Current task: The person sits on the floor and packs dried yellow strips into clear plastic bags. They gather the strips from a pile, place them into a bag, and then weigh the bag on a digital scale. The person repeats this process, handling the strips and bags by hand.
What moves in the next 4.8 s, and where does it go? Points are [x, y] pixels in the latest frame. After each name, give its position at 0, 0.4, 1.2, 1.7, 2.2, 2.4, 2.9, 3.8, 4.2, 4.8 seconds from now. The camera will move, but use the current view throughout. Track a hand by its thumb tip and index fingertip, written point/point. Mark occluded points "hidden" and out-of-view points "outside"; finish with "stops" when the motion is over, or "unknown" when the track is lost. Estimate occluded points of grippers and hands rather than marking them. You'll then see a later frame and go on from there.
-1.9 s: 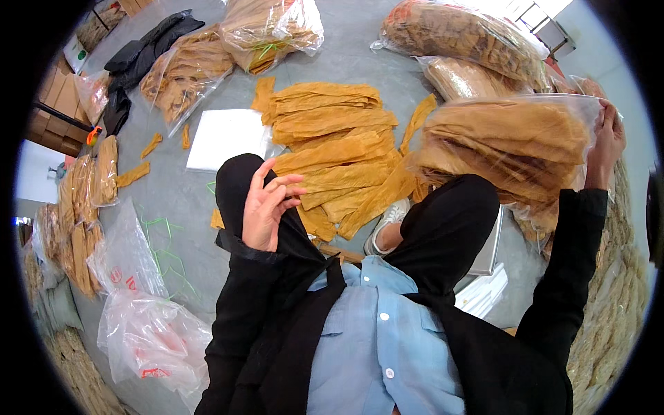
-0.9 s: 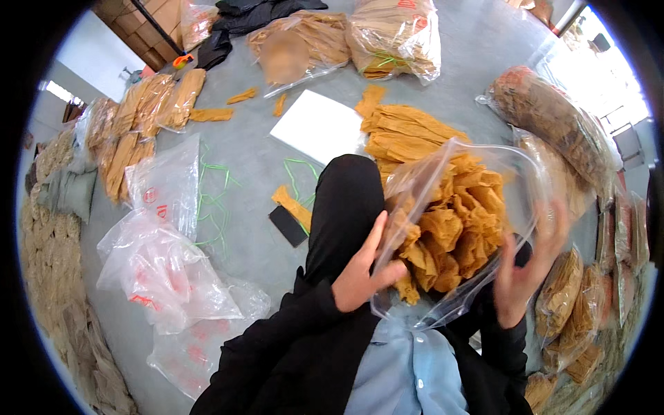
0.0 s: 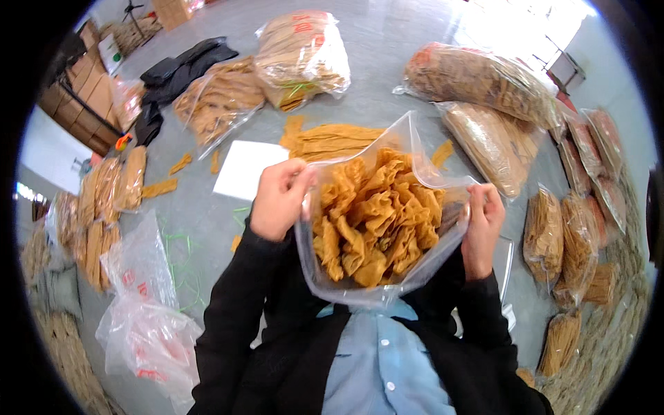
clear zip bag filled with yellow strips: [379, 218] [384, 213] [384, 207] [379, 213] [381, 205] [383, 194] [383, 190] [383, 197] [378, 204] [386, 217]
left hand: [306, 162]/[308, 182] [316, 158]/[314, 175] [313, 205]/[313, 225] [370, 315]/[353, 303] [366, 303]/[353, 306] [357, 306]/[346, 309] [345, 304]/[332, 308] [341, 305]/[328, 312] [337, 310]/[325, 314] [364, 307]/[351, 315]
right hand: [485, 183]/[476, 188] [476, 191]/[467, 196] [397, 307]/[390, 303] [385, 297]/[382, 291] [382, 298]/[375, 279] [381, 301]/[370, 282] [360, 296]/[360, 292] [365, 287]/[356, 288] [378, 241]/[369, 237] [373, 291]/[367, 287]

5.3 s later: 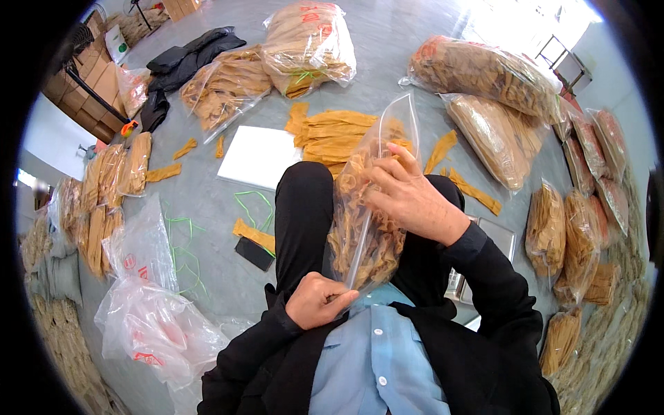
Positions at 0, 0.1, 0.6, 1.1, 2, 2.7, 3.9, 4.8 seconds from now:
clear zip bag filled with yellow strips: [370, 207] [372, 208] [374, 203] [378, 193] [364, 191] [207, 136] [241, 342] hidden
left hand: [357, 294]/[341, 302] [357, 295]/[342, 302] [380, 208]/[362, 213] [381, 217]/[370, 224] [364, 146]/[367, 157] [92, 173]/[94, 172] [206, 266]/[212, 269] [293, 148]/[296, 147]
right hand: [384, 201]/[374, 199] [389, 188]/[380, 185] [390, 173]/[386, 167] [412, 111]/[412, 110] [446, 155]/[451, 137] [444, 163]/[446, 153] [471, 161]/[471, 154] [407, 362]/[416, 369]

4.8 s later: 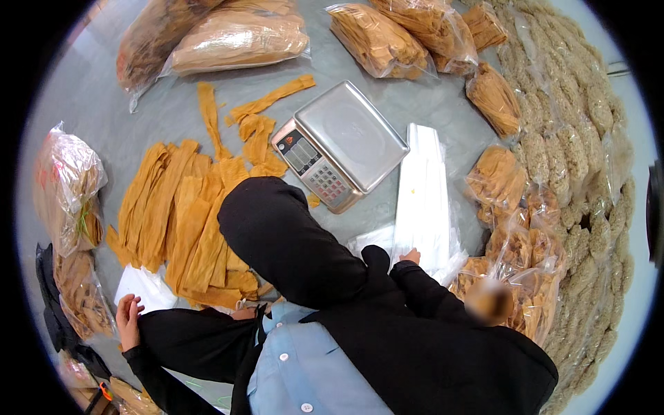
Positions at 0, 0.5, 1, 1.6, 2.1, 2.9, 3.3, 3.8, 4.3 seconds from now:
empty clear zip bag: [427, 202] [425, 205] [429, 212] [429, 212] [431, 210] [438, 216] [451, 192] [522, 163] [293, 73]
left hand: [133, 304]/[133, 297] [122, 290]/[122, 286] [120, 287]/[121, 283] [122, 284]/[122, 279] [122, 285]/[122, 280] [122, 286]/[123, 279] [123, 286]/[123, 278] [125, 280]/[116, 267] [310, 287]/[220, 209]
right hand: [396, 257]/[410, 251] [399, 260]/[410, 256] [411, 235]/[411, 239] [397, 244]/[422, 249] [420, 231]/[421, 239] [479, 208]/[481, 218] [494, 184]/[493, 192] [586, 180]/[574, 180] [254, 366]/[291, 346]

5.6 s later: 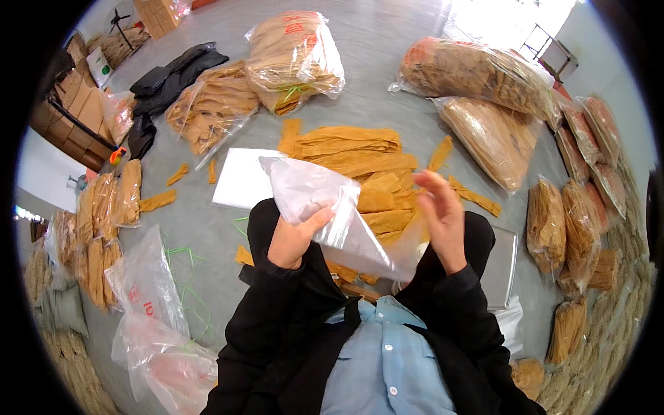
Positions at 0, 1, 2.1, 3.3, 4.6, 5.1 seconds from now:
empty clear zip bag: [332, 213] [370, 204] [474, 222] [405, 215] [379, 217] [373, 216]
empty clear zip bag: [348, 228] [346, 246] [233, 240] [220, 262] stops
left hand: [331, 214]/[329, 192] [369, 225]/[368, 225] [171, 273]/[171, 286] [340, 232]/[369, 231] [359, 256]/[367, 257] [371, 247]/[377, 247]
right hand: [425, 201]/[427, 176] [416, 207]/[412, 217] [593, 210]/[592, 198] [360, 260]/[349, 227] [366, 262]/[367, 263] [381, 251]/[386, 254]

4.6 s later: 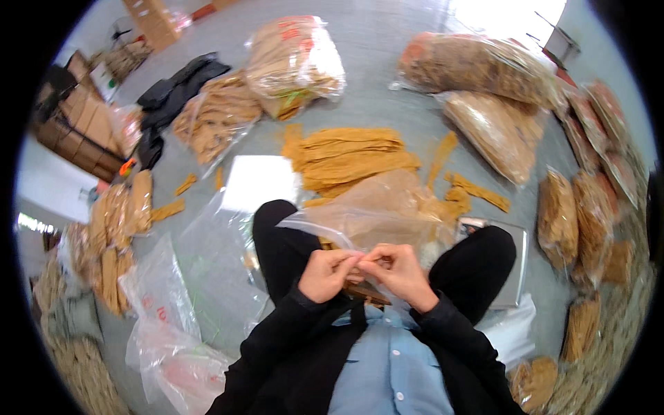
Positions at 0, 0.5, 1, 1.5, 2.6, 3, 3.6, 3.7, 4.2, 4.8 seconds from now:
empty clear zip bag: [373, 218] [366, 217] [349, 202] [370, 203] [371, 230] [395, 251] [361, 196] [331, 220] [345, 159] [371, 216]
left hand: [355, 259]/[364, 259] [366, 249]/[373, 249] [365, 236]/[365, 227] [280, 182]/[286, 179] [435, 276]/[444, 268] [431, 300]/[442, 292] [278, 182]/[284, 161] [266, 180]/[275, 176] [268, 193]/[272, 183] [415, 254]/[426, 240]
right hand: [361, 264]/[363, 265] [374, 253]/[379, 256] [381, 241]/[386, 244] [480, 199]/[483, 197] [364, 226]/[363, 212] [385, 242]/[383, 232] [409, 219]/[411, 201] [393, 234]/[395, 216] [404, 187]/[403, 153] [358, 230]/[350, 199]

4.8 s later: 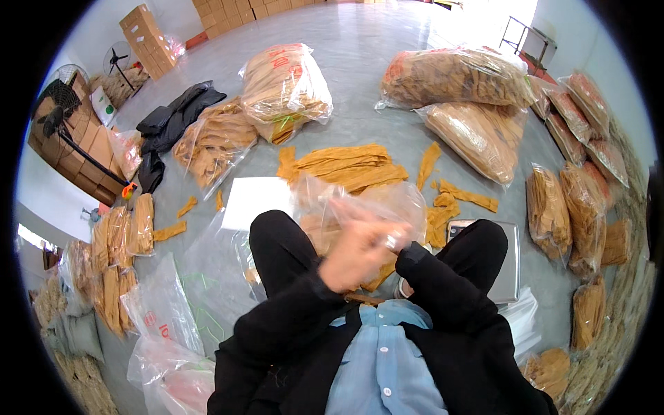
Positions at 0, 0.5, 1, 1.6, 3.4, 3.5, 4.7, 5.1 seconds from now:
empty clear zip bag: [358, 213] [396, 208] [300, 187] [281, 189] [269, 175] [268, 175] [266, 170] [266, 169]
bunch of dried yellow strips: [353, 232] [353, 232] [353, 232] [353, 232] [346, 200] [345, 198] [342, 188] [348, 201]
left hand: [397, 236]/[407, 225] [422, 267]/[441, 259] [213, 166]/[222, 154] [234, 164]/[240, 158] [248, 169]/[254, 165] [248, 170]/[254, 164] [237, 167]/[241, 166] [238, 166]/[242, 164]
right hand: [349, 230]/[340, 203] [366, 207]/[364, 186] [376, 216]/[367, 192] [388, 263]/[388, 262] [366, 243]/[358, 233] [366, 244]/[357, 233] [364, 240]/[346, 225] [370, 251]/[353, 232]

